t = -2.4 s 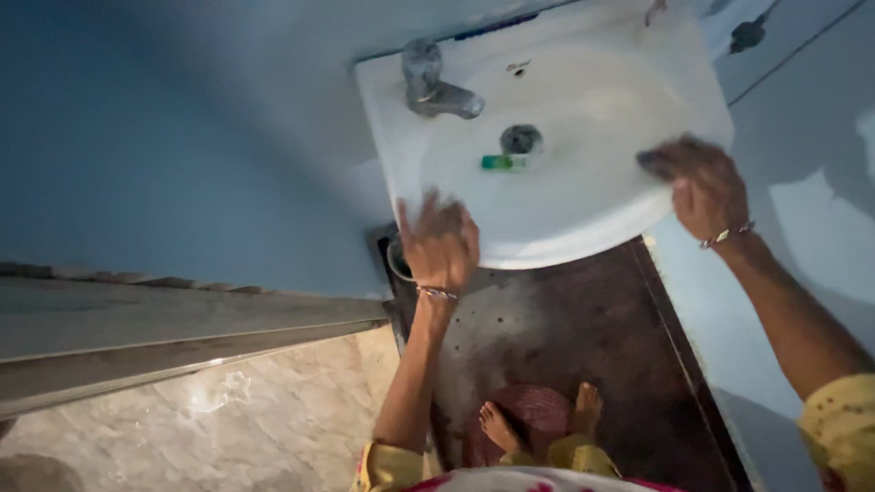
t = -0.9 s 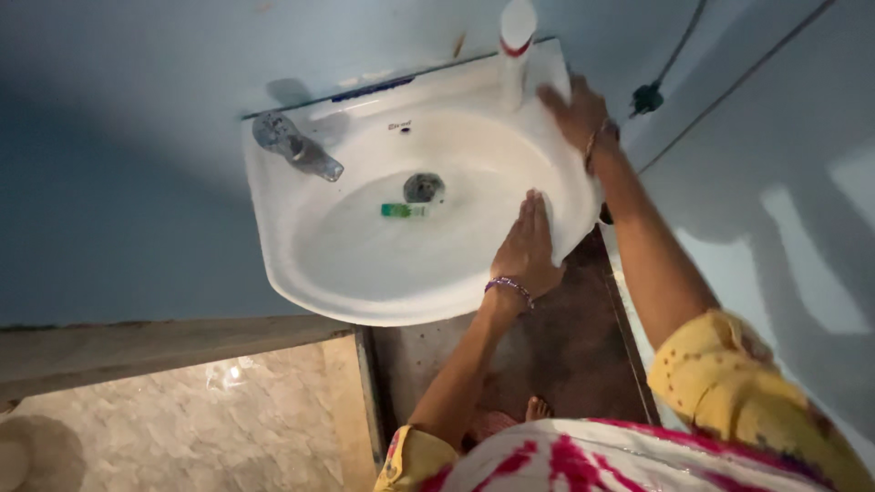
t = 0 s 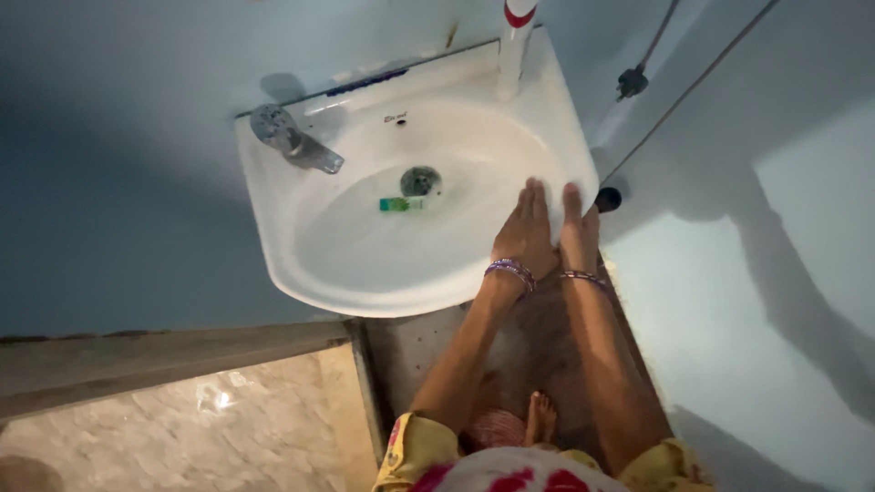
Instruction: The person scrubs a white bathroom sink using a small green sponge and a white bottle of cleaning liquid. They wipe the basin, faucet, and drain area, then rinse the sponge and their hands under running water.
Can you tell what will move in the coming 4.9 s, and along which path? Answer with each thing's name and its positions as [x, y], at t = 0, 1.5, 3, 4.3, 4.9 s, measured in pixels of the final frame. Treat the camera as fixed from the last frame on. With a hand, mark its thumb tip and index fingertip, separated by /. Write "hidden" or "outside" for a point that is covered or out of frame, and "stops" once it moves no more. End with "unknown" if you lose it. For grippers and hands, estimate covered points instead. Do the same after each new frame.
dark green scrub sponge: hidden hidden hidden [356, 286] [413, 296]
small green and white tube: [402, 204] [402, 204] [309, 261] [332, 255] [312, 266]
left hand: [556, 243]/[534, 182] [358, 290]/[359, 250] [296, 261]/[310, 257] [315, 249]/[322, 246] [320, 251]/[328, 260]
right hand: [571, 189]/[571, 183] [524, 198]/[517, 201] [344, 296]/[349, 282] [358, 306]/[361, 286] [428, 325]/[420, 301]

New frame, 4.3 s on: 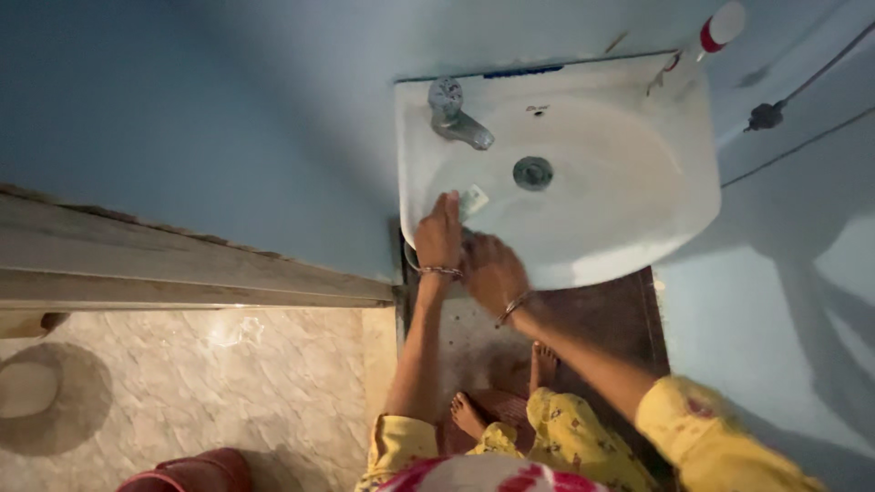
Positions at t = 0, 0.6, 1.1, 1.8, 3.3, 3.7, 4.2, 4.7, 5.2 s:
dark green scrub sponge: [469, 241] [524, 263] [578, 75] [485, 89] [440, 56] [409, 112] [439, 115] [467, 118] [468, 128]
small green and white tube: [470, 204] [452, 209] [445, 199] hidden hidden hidden hidden hidden hidden
left hand: [452, 195]/[450, 194] [460, 198]/[455, 209] [456, 192]/[461, 196] [461, 184]/[468, 198] [448, 186]/[452, 195] [445, 187]/[454, 197] stops
right hand: [468, 259]/[471, 242] [530, 294]/[531, 269] [578, 110]/[573, 76] [499, 126]/[481, 97] [426, 92]/[424, 80] [397, 87]/[415, 112] [464, 136]/[468, 113] [456, 143]/[472, 139] [453, 137]/[469, 150]

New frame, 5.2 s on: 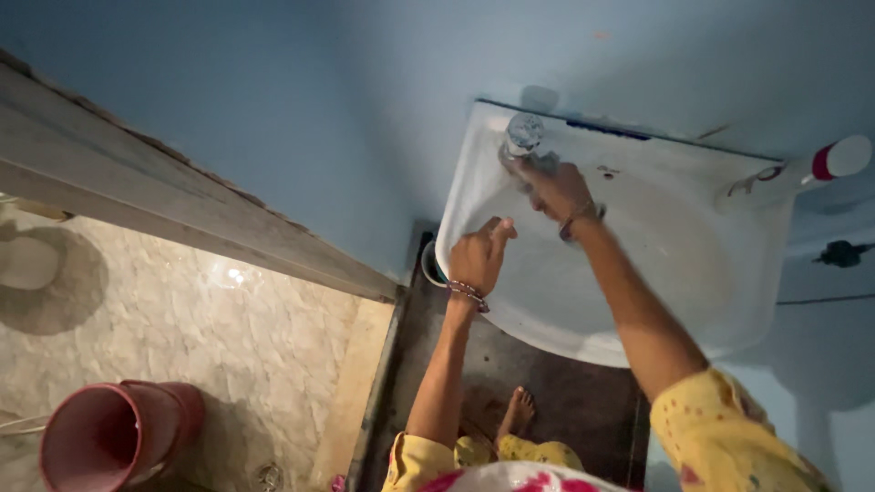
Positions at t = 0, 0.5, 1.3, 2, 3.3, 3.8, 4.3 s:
dark green scrub sponge: [539, 165] [553, 152] [468, 151] [452, 104] [469, 181] [538, 153] [537, 164]
small green and white tube: hidden hidden [453, 227] [436, 241] [424, 239] [435, 235] hidden
left hand: [505, 221]/[509, 234] [508, 228]/[513, 237] [438, 222]/[470, 235] [414, 237]/[452, 248] [406, 235]/[441, 243] [418, 235]/[449, 244] [431, 234]/[457, 244]
right hand: [521, 169]/[532, 187] [533, 168]/[544, 137] [471, 176]/[466, 147] [459, 141]/[447, 106] [494, 200]/[474, 181] [529, 178]/[521, 160] [525, 196]/[516, 176]

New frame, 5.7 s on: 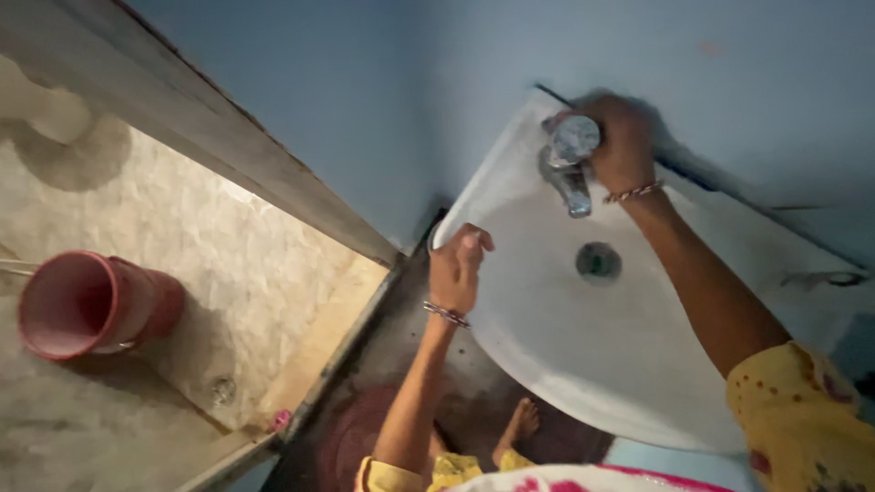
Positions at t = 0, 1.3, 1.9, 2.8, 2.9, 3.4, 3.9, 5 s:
dark green scrub sponge: hidden [681, 216] [681, 289] [682, 396] [651, 389] [549, 361] [477, 274] [695, 378]
small green and white tube: hidden hidden hidden [489, 258] [490, 256] [479, 246] [441, 230] [475, 244]
left hand: [468, 235]/[487, 246] [481, 237]/[491, 253] [475, 240]/[489, 254] [505, 248]/[501, 266] [507, 246]/[505, 266] [495, 237]/[497, 265] [425, 193]/[451, 224] [492, 232]/[496, 263]
right hand: [573, 127]/[572, 118] [668, 246]/[664, 214] [577, 272]/[580, 229] [668, 419]/[661, 389] [630, 407]/[631, 378] [545, 376]/[536, 356] [460, 304]/[461, 278] [664, 453]/[668, 375]

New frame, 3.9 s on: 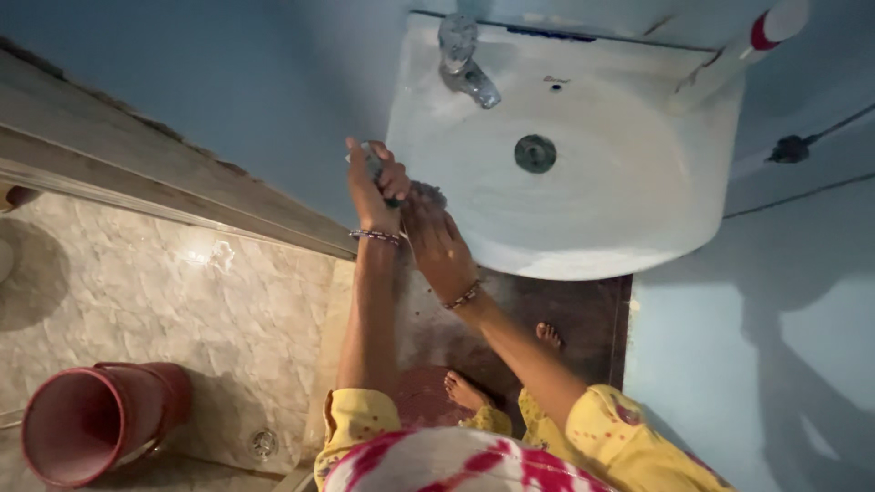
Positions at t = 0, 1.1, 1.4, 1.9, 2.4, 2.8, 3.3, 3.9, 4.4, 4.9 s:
dark green scrub sponge: [427, 198] [646, 205] [559, 232] [636, 200] [511, 226] [625, 202] [516, 126] [483, 218] [615, 229] [695, 179]
small green and white tube: [376, 169] [411, 167] [411, 166] [420, 170] [428, 171] [429, 178] [440, 178] [454, 177] hidden hidden
left hand: [348, 142]/[382, 160] [419, 148]/[437, 178] [419, 146]/[438, 175] [431, 151]/[439, 180] [439, 152]/[449, 182] [441, 161]/[446, 186] [451, 167]/[438, 174] [463, 167]/[449, 177] [466, 167]/[452, 177] [474, 169]/[456, 181]
right hand: [425, 233]/[413, 206] [650, 280]/[623, 212] [529, 280]/[540, 229] [641, 270]/[613, 205] [513, 255]/[511, 232] [612, 239]/[611, 215] [505, 174]/[500, 127] [474, 235]/[479, 232] [612, 241]/[605, 227] [712, 194]/[683, 185]

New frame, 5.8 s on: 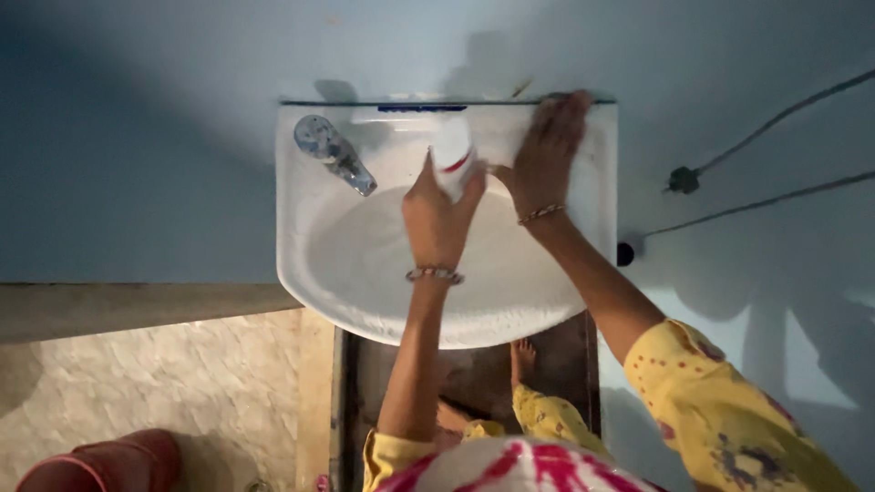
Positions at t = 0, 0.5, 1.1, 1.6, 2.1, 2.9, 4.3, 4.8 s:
dark green scrub sponge: [558, 107] [581, 124] [601, 109] hidden hidden [418, 127] hidden hidden
white bottle with red band: [453, 157] [415, 210] [428, 211] [437, 207] [432, 224] [384, 255] [362, 257] [364, 254]
left hand: [481, 174]/[436, 154] [438, 213]/[409, 197] [451, 215]/[425, 205] [462, 215]/[433, 197] [458, 231]/[437, 224] [404, 257]/[390, 252] [380, 257]/[373, 254] [383, 256]/[372, 251]
right hand: [487, 166]/[550, 102] [520, 191]/[577, 124] [556, 130]/[600, 103] [578, 178]/[596, 198] [596, 236]/[570, 204] [431, 151]/[414, 116] [385, 179]/[344, 180] [489, 172]/[445, 177]

